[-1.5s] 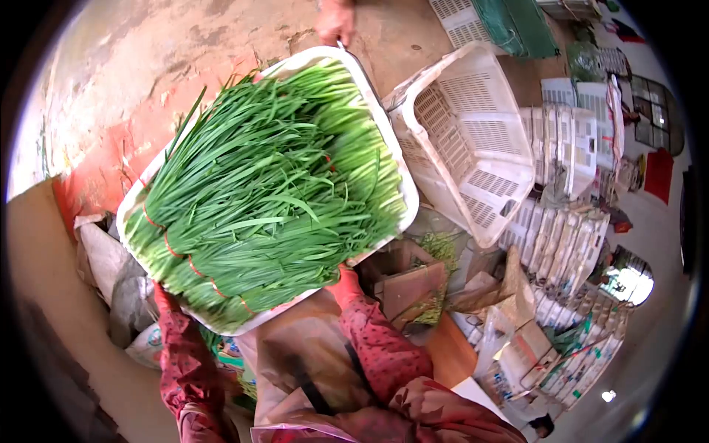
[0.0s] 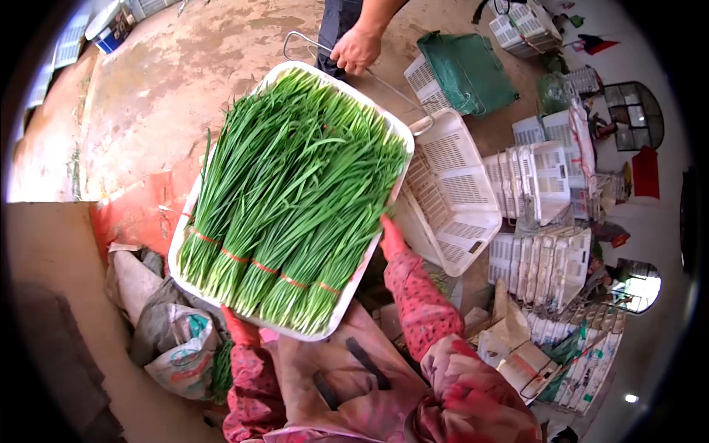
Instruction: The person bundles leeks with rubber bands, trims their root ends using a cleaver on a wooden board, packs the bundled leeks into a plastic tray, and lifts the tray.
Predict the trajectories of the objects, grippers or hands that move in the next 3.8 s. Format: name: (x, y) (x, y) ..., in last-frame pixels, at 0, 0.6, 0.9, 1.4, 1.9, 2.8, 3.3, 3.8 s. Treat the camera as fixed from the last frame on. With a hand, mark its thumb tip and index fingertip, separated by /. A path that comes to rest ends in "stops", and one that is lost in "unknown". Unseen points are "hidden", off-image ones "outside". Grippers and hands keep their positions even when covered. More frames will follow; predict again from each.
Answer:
white plastic crate of bundled leeks: (292, 199) (318, 152) (332, 145) (400, 56) (470, 17) (526, 41) (529, 56) (531, 40)
left hand: (221, 306)/(234, 294) (221, 267)/(249, 250) (218, 252)/(246, 240) (236, 151)/(274, 153) (350, 60)/(345, 33) outside/(461, 10) (502, 67)/(489, 51) (501, 7)/(494, 8)
right hand: (383, 213)/(376, 212) (377, 243)/(379, 247) (373, 245)/(375, 249) (417, 179)/(413, 185) (473, 97)/(465, 108) (531, 77)/(522, 84) (523, 104)/(519, 109) (530, 130)/(527, 133)

